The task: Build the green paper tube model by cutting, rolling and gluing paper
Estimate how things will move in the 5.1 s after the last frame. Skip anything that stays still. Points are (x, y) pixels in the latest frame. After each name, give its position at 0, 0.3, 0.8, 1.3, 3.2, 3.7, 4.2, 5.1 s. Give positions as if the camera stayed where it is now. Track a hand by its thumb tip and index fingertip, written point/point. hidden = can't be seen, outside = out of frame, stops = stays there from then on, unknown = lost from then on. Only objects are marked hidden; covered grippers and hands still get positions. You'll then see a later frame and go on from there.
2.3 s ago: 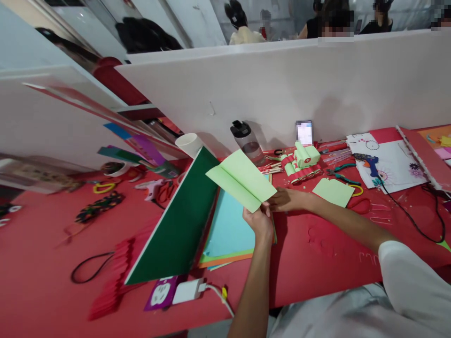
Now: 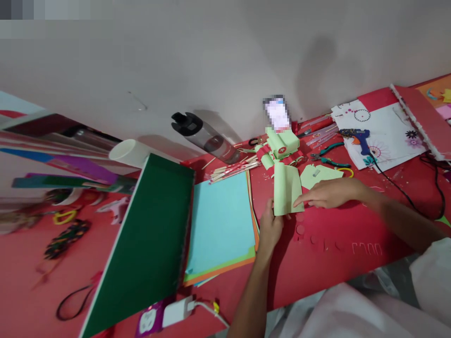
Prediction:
light green paper sheet: (288, 189) (290, 193) (291, 197) (295, 196) (294, 193) (294, 193) (293, 194) (294, 197)
gray marker pen: hidden hidden (332, 219) (319, 213) (306, 207) (306, 206) (300, 200) (298, 196)
left hand: (283, 214)/(283, 205) (280, 219)/(281, 206) (277, 220)/(281, 211) (280, 216)/(283, 210) unknown
right hand: (311, 203)/(295, 206) (310, 210)/(289, 213) (311, 227)/(306, 241) (304, 221)/(302, 229) (296, 210)/(297, 209) (296, 209)/(297, 208) (296, 199)/(289, 202) (294, 194)/(286, 197)

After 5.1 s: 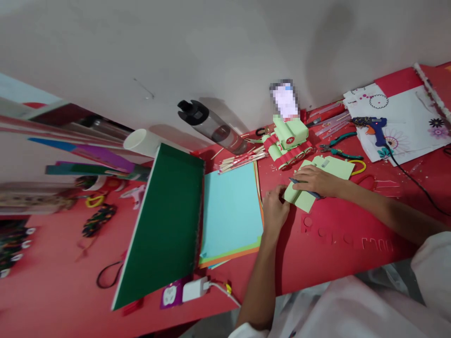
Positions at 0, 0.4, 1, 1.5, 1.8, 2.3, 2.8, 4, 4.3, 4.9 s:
light green paper sheet: (302, 189) (302, 189) (302, 189) (303, 185) (302, 185) (302, 185) (301, 185) (302, 187) (301, 178) (284, 181)
gray marker pen: (306, 188) (306, 189) (306, 189) (311, 191) (303, 193) (301, 194) (301, 194) (312, 175) (327, 149) (322, 170)
right hand: (302, 186)/(293, 188) (302, 185)/(293, 188) (302, 185)/(293, 189) (301, 202)/(297, 204) (297, 202)/(296, 200) (297, 200)/(293, 200) (297, 200)/(293, 200) (301, 183)/(303, 184) (317, 154)/(312, 152) (306, 182)/(316, 170)

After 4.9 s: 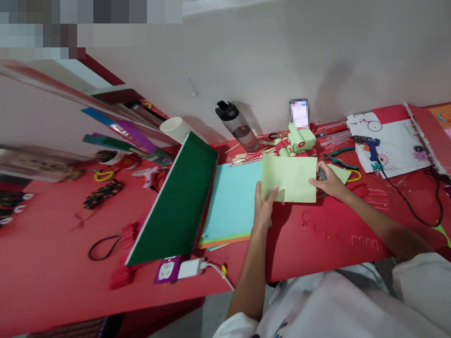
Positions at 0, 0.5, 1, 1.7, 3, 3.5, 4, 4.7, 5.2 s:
light green paper sheet: (289, 178) (292, 187) (290, 189) (290, 191) (291, 193) (289, 208) (288, 211) (289, 203) (288, 197)
gray marker pen: (322, 174) (319, 175) (326, 185) (342, 178) (323, 188) (336, 180) (333, 181) (333, 178) (320, 183)
yellow-handled scissors: (350, 177) (350, 177) (350, 177) (353, 186) (361, 180) stops
left hand: (278, 186)/(271, 182) (269, 192)/(261, 180) (265, 195)/(268, 187) (266, 196)/(272, 192) (303, 194)/(302, 177) (285, 198)/(293, 198) (286, 206)/(300, 197) (280, 194)/(287, 186) (283, 182)/(277, 187)
right hand: (308, 182)/(317, 174) (310, 183)/(316, 176) (323, 198)/(325, 193) (337, 189)/(343, 185) (314, 187)/(306, 196) (333, 172)/(324, 184) (327, 175)/(319, 187) (329, 173)/(319, 176) (308, 190)/(314, 184)

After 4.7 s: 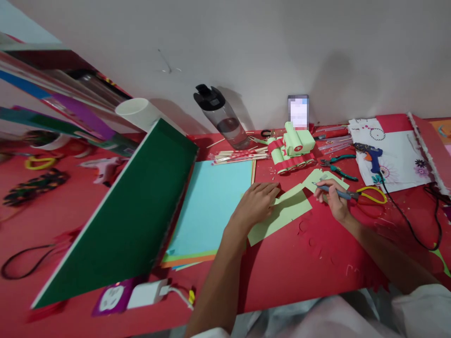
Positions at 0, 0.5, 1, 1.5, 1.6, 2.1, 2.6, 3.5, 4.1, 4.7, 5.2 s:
light green paper sheet: (280, 213) (279, 208) (285, 194) (285, 200) stops
gray marker pen: (333, 192) (317, 194) (323, 190) (324, 194) (326, 196) (310, 211) (310, 213) (309, 210) (310, 211) (309, 206) (309, 206)
left hand: (270, 202)/(279, 192) (276, 191)/(268, 194) (269, 183)/(270, 175) (285, 196)/(283, 193) (286, 197)/(284, 190) (289, 198)/(287, 187) (286, 196)/(286, 186) (280, 192)/(284, 187) stops
right hand: (329, 185)/(317, 187) (303, 202)/(310, 195) (309, 193)/(317, 189) (309, 200)/(316, 194) (312, 196)/(312, 191) (299, 216)/(296, 215) (301, 218)/(301, 219) (299, 215)/(301, 215) (300, 217)/(301, 216) (301, 209)/(302, 209) (300, 210)/(302, 210)

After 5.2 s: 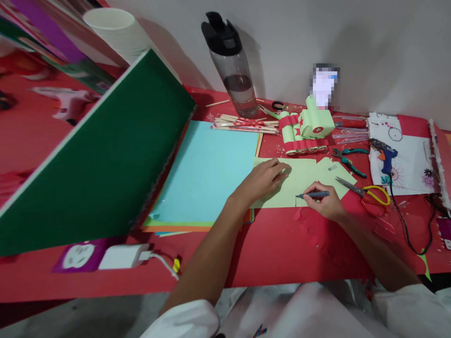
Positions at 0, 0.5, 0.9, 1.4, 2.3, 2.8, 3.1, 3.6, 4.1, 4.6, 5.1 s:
gray marker pen: (313, 195) (314, 191) (313, 192) (313, 188) (312, 189) (315, 182) (313, 183) (312, 183) stops
right hand: (303, 198)/(304, 198) (305, 192)/(306, 193) (305, 193)/(306, 194) (306, 189)/(308, 188) (307, 189)/(308, 189) (311, 182)/(312, 182) (309, 183)/(309, 183) (310, 184)/(309, 183) (309, 183)/(309, 182) (310, 181)/(309, 180) (310, 181)/(309, 178)

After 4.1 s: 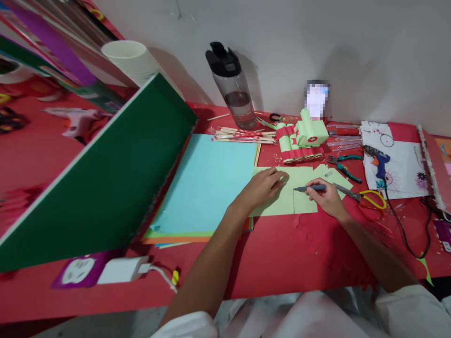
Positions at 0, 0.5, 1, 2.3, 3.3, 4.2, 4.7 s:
gray marker pen: (310, 188) (310, 187) (310, 186) (310, 181) (310, 176) (309, 172) (309, 171)
right hand: (307, 189)/(306, 189) (308, 188)/(306, 187) (308, 187)/(306, 185) (307, 181)/(306, 181) (307, 177)/(305, 175) (307, 171)/(306, 169) (307, 171)/(305, 170)

